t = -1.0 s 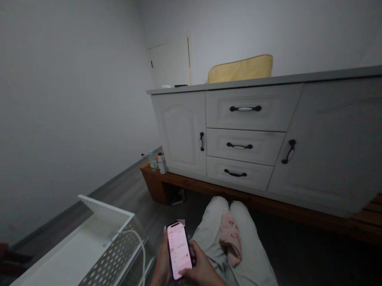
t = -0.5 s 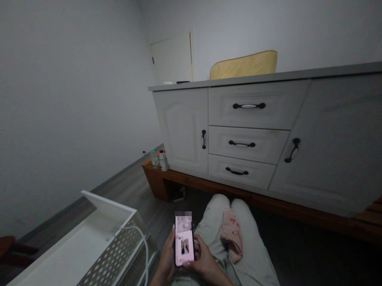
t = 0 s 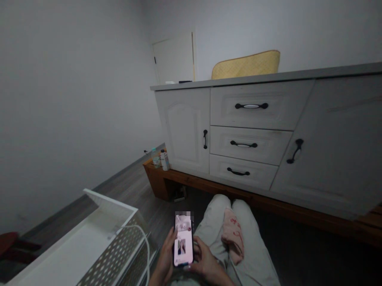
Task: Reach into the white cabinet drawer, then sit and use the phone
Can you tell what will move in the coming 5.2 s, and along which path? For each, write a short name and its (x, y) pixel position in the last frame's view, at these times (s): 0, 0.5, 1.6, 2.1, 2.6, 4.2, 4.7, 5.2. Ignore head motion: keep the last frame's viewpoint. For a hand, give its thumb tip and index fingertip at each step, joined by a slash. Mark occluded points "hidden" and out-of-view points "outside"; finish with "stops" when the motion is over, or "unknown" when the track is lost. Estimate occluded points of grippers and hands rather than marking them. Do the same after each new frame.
black smartphone: (183, 240) (183, 240) (182, 239) (181, 239) (178, 238) (169, 237) stops
left hand: (179, 231)/(180, 226) (179, 253)/(179, 224) (172, 232)/(181, 227) (171, 231)/(181, 226) (167, 229)/(176, 226) (173, 246)/(167, 223) (165, 231)/(165, 224) unknown
right hand: (186, 275)/(187, 240) (184, 276)/(185, 243) (183, 277)/(184, 244) (183, 277)/(182, 249) (186, 273)/(184, 251) (229, 244)/(230, 221) (235, 241)/(228, 223) (235, 240)/(228, 223)

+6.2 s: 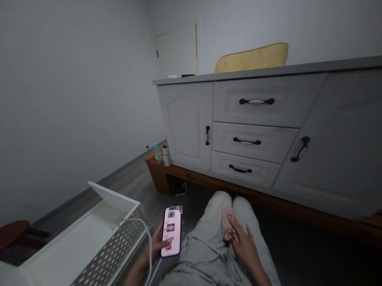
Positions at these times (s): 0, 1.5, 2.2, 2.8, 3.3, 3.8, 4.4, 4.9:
left hand: (171, 237)/(166, 216) (174, 230)/(175, 217) (176, 232)/(174, 216) (176, 233)/(176, 215) (178, 239)/(177, 214) (178, 235)/(176, 213) unknown

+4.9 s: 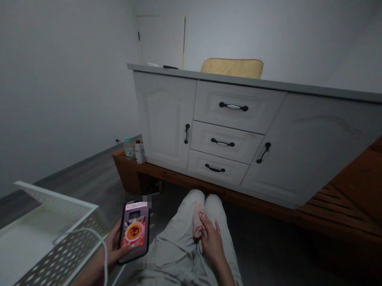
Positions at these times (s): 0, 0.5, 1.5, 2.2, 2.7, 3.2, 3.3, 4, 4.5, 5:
black smartphone: (134, 230) (133, 231) (133, 232) (131, 238) (133, 234) (135, 233) (134, 233) (139, 233) stops
left hand: (137, 240)/(133, 213) (133, 230)/(128, 212) (136, 230)/(133, 213) (139, 223)/(136, 221) (131, 219)/(136, 221) (135, 222)/(138, 219) (137, 224)/(138, 219) (143, 244)/(141, 217) (142, 240)/(141, 219) (141, 239)/(140, 220)

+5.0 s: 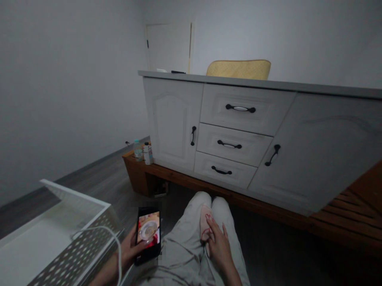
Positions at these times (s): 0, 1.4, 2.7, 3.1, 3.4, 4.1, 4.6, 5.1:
left hand: (151, 238)/(149, 219) (145, 239)/(141, 218) (149, 241)/(148, 227) (148, 239)/(147, 226) (147, 238)/(148, 226) (148, 239)/(148, 226) (148, 247)/(149, 223) (147, 243)/(148, 225)

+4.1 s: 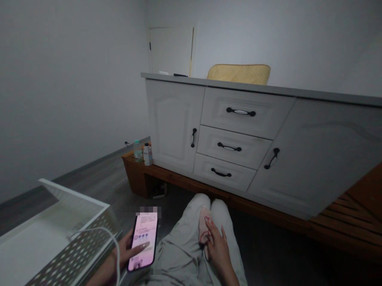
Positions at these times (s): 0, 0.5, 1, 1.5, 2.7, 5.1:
black smartphone: (143, 240) (144, 241) (143, 241) (142, 241) (143, 241) (142, 249)
left hand: (147, 241)/(147, 228) (147, 249)/(148, 224) (147, 244)/(147, 226) (147, 241)/(147, 224) (146, 243)/(147, 224) (145, 229)/(149, 236)

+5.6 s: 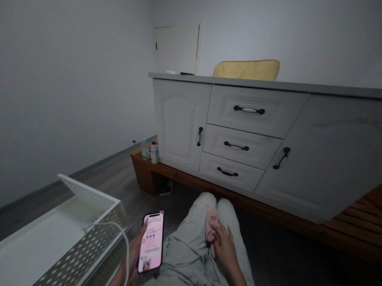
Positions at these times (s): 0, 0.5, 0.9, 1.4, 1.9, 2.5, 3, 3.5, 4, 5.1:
black smartphone: (151, 242) (152, 242) (155, 241) (154, 240) (153, 238) (152, 238) (152, 238) (152, 237) (152, 236) (154, 235)
left hand: (151, 223)/(158, 227) (150, 223)/(158, 227) (162, 236)/(161, 230) (160, 239)/(158, 230) (157, 228)/(160, 229) unknown

